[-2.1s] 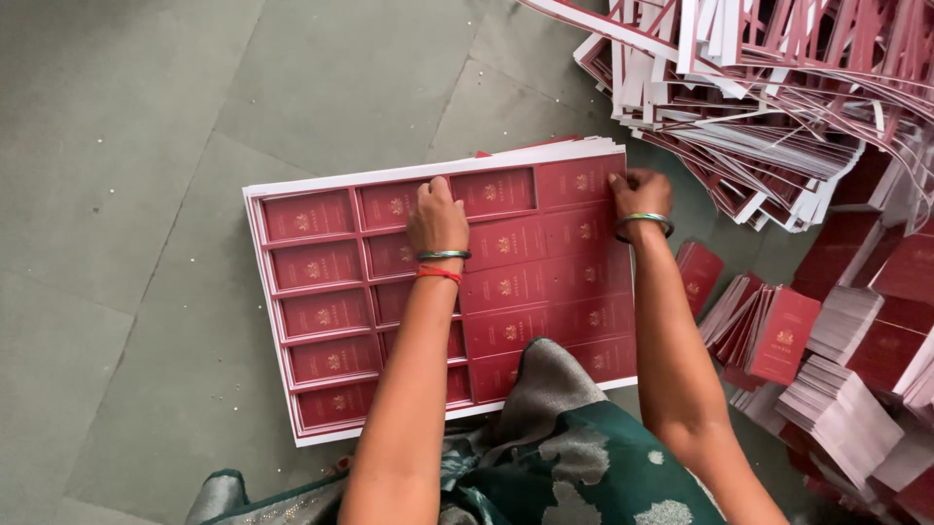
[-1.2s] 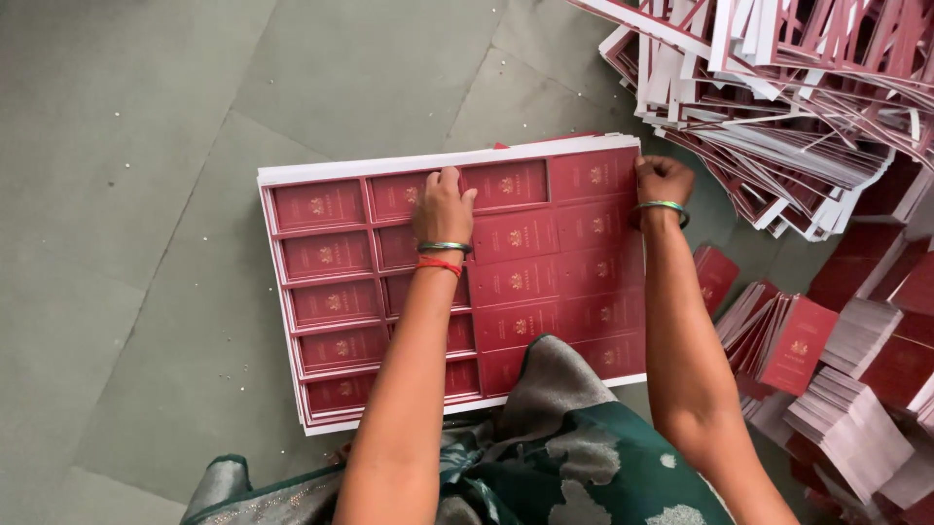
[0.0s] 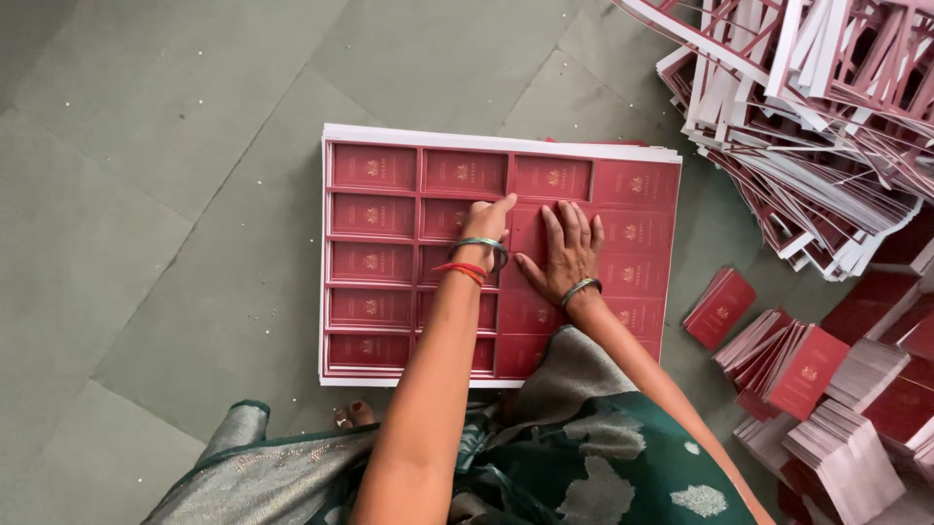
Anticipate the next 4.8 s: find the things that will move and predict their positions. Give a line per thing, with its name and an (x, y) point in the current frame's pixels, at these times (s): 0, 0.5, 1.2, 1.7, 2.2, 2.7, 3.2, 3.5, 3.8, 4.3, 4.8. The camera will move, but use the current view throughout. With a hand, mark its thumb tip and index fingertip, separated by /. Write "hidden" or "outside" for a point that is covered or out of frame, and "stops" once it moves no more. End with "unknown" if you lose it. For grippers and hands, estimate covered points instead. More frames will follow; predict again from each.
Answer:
bunch of red cards: hidden hidden (540, 207) (525, 216) (533, 214) (556, 216) (537, 223) (531, 225) (536, 235) (566, 247) (543, 254)
left hand: (511, 195)/(512, 212) (501, 189)/(502, 216) (479, 188)/(493, 194) (478, 189)/(499, 199) (476, 192)/(497, 202) (496, 180)/(505, 195) (500, 186)/(507, 216) (501, 192)/(511, 215) (499, 190)/(512, 217) (506, 190)/(519, 205) (501, 194)/(500, 218)
right hand: (518, 257)/(548, 208) (513, 260)/(544, 210) (527, 177)/(523, 188) (514, 179)/(526, 201) (517, 179)/(518, 181) (562, 181)/(552, 196) (526, 210)/(531, 195) (509, 203)/(529, 197) (533, 207)/(549, 216) (545, 202)/(541, 212) (515, 225)/(533, 240)

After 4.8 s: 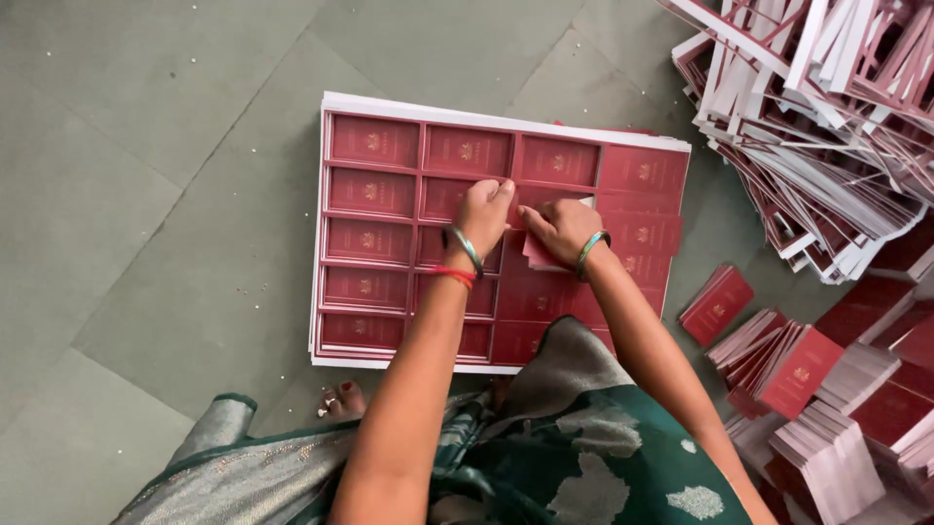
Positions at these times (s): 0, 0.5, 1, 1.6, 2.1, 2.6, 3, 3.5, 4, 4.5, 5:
bunch of red cards: (549, 245) (550, 249) (531, 257) (529, 259) (532, 252) (597, 267) (578, 277) (557, 279) (548, 285) (575, 280) (531, 242)
left hand: (510, 180)/(507, 205) (497, 232)/(503, 244) (510, 223)/(512, 247) (502, 229)/(499, 243) (498, 228)/(499, 245) (498, 226)/(497, 244) (514, 237)/(507, 255) (512, 234)/(508, 256) (504, 235)/(513, 242) (510, 236)/(515, 248) (527, 276)/(516, 262)
right hand: (522, 213)/(539, 230) (524, 209)/(541, 229) (526, 240)/(527, 233) (523, 246)/(523, 232) (507, 253)/(521, 239) (636, 245)/(612, 249) (580, 243)/(566, 259) (559, 243)/(550, 251) (515, 262)/(513, 251) (578, 243)/(572, 255) (513, 171)/(529, 203)

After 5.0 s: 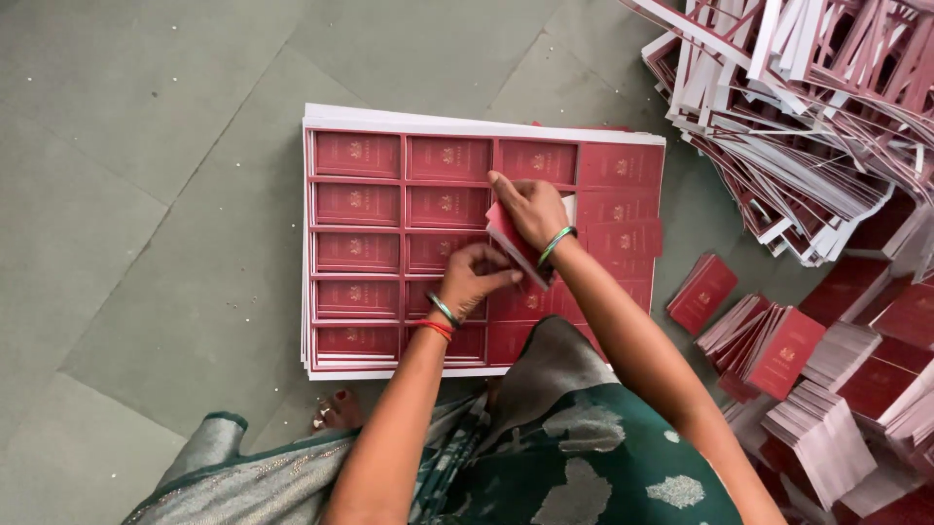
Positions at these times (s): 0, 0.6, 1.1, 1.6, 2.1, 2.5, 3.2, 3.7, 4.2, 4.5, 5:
bunch of red cards: (517, 244) (507, 237) (482, 218) (511, 237) (665, 283) (812, 347) (697, 284) (687, 284) stops
left hand: (516, 277)/(505, 264) (519, 264)/(517, 254) (486, 243)/(490, 234) (480, 250)/(495, 236) (492, 254)/(499, 240) (504, 248)/(505, 240) (496, 242)/(498, 243) (488, 230)/(493, 242) (482, 236)/(470, 246) (477, 283)/(475, 285) (489, 300)/(482, 279)
right hand: (494, 175)/(512, 206) (500, 177)/(509, 204) (487, 213)/(524, 181) (530, 259)/(537, 207) (664, 293)/(702, 251) (829, 348)/(837, 315) (698, 273)/(724, 273) (509, 271)/(507, 258) (507, 264)/(508, 268) (508, 266)/(506, 268) (485, 245)/(501, 256)

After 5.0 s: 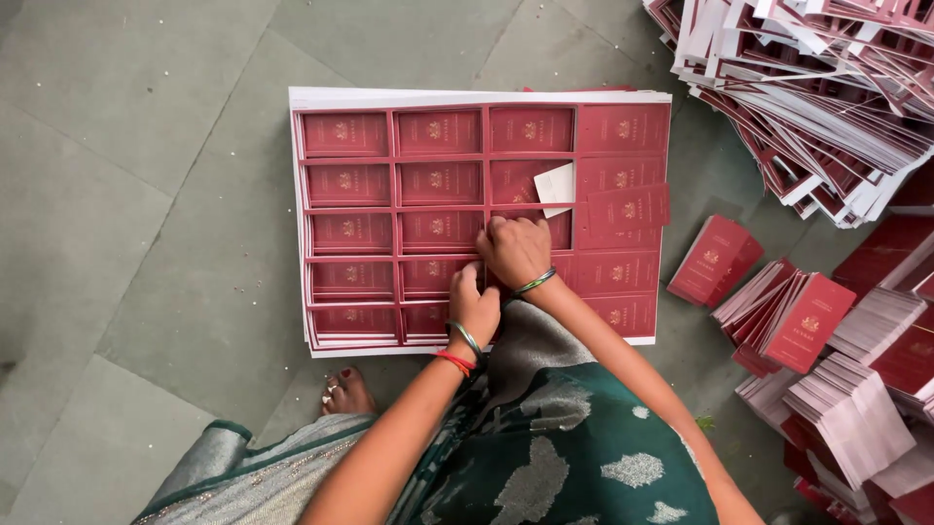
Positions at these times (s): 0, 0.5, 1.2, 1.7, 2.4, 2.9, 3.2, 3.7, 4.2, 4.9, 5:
bunch of red cards: hidden hidden (510, 290) (519, 320) (530, 297) (525, 298) (502, 325) (498, 316) (645, 294) (606, 219) (586, 203)
left hand: (490, 285)/(482, 264) (484, 251)/(491, 269) (480, 258)/(497, 274) (482, 253)/(499, 269) (490, 313)/(478, 312) (483, 292)/(487, 306) (486, 293)/(486, 319) (479, 295)/(486, 317) (481, 291)/(493, 314) (492, 308)/(494, 310) (495, 310)/(496, 313)
right hand: (480, 230)/(499, 240) (515, 241)/(515, 235) (488, 286)/(514, 283) (500, 290)/(516, 300) (507, 266)/(497, 292) (514, 262)/(489, 279) (504, 295)/(505, 280) (477, 315)/(500, 305) (659, 256)/(638, 264) (581, 210)/(616, 196) (555, 189)/(574, 173)

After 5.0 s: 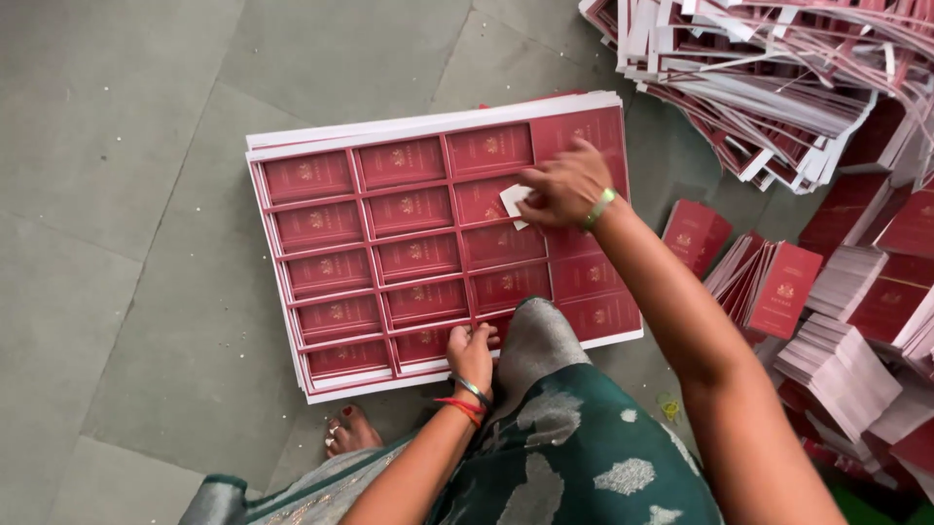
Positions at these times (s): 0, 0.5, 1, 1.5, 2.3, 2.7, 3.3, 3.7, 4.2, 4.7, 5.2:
bunch of red cards: (552, 209) (527, 210) (527, 192) (543, 224) (517, 241) (551, 252) (692, 241) (694, 233) (695, 241) stops
card with white back: (515, 203) (518, 220) (489, 202) (496, 218) hidden hidden hidden hidden hidden hidden hidden
left hand: (484, 326)/(485, 329) (489, 330)/(484, 334) (492, 334)/(483, 338) (474, 278)/(471, 310) (517, 272)/(506, 277) (526, 270)/(522, 254) (491, 262)/(490, 256) (473, 254)/(471, 249) (411, 232)/(405, 229) (296, 256)/(249, 249) (503, 294)/(471, 236)
right hand: (519, 200)/(535, 182) (510, 205)/(514, 193) (493, 174)/(497, 170) (513, 196)/(519, 195) (516, 201)/(512, 208) (564, 272)/(565, 244) (698, 242)/(722, 239) (657, 237)/(756, 218) (670, 245)/(754, 229) (491, 214)/(468, 198) (478, 212)/(472, 201)

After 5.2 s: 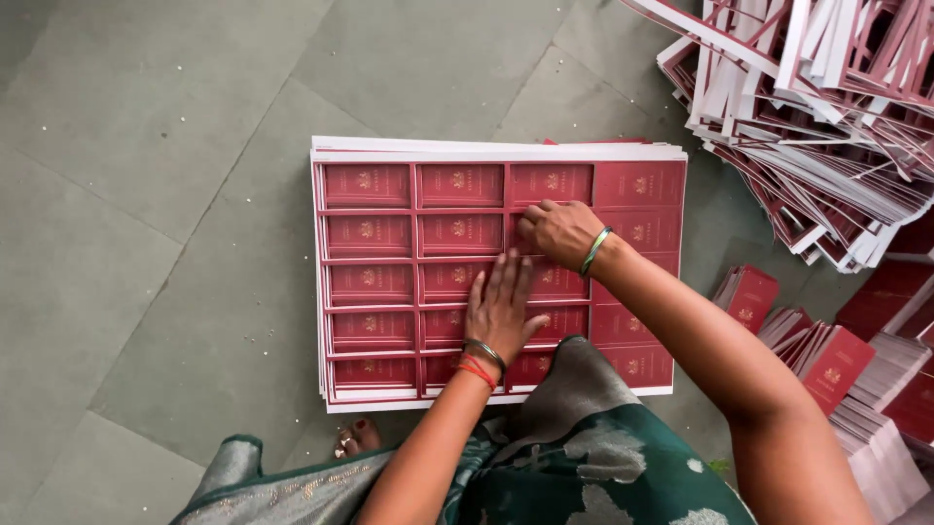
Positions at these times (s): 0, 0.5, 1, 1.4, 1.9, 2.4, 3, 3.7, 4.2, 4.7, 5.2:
stack of red die-cut card sheets: (499, 270) (499, 270) (499, 270) (499, 270) (484, 272) (480, 271) (487, 270) (468, 280) (481, 269) stops
single red card: (537, 232) (564, 216) (767, 309) (767, 296) stops
bunch of red cards: hidden hidden hidden hidden (630, 186) (630, 186) (640, 196) (624, 206) (655, 216) (613, 197) (718, 211)
left hand: (547, 321)/(524, 260) (546, 317)/(517, 256) (544, 311)/(511, 256) (565, 291)/(542, 240) (574, 166)/(573, 162) (586, 158)/(586, 170) (582, 151)/(591, 180) (574, 160)/(569, 199) (589, 170)/(582, 190) (586, 171)/(583, 200) (593, 191)/(575, 196)
right hand: (535, 237)/(529, 225) (586, 209)/(576, 196) (772, 325)/(795, 308) (704, 253)/(721, 231) (636, 202)/(674, 190) (652, 202)/(693, 188) (665, 204)/(699, 186) (622, 200)/(617, 195) (679, 213)/(663, 197) (636, 197)/(623, 171) (744, 205)/(716, 188)

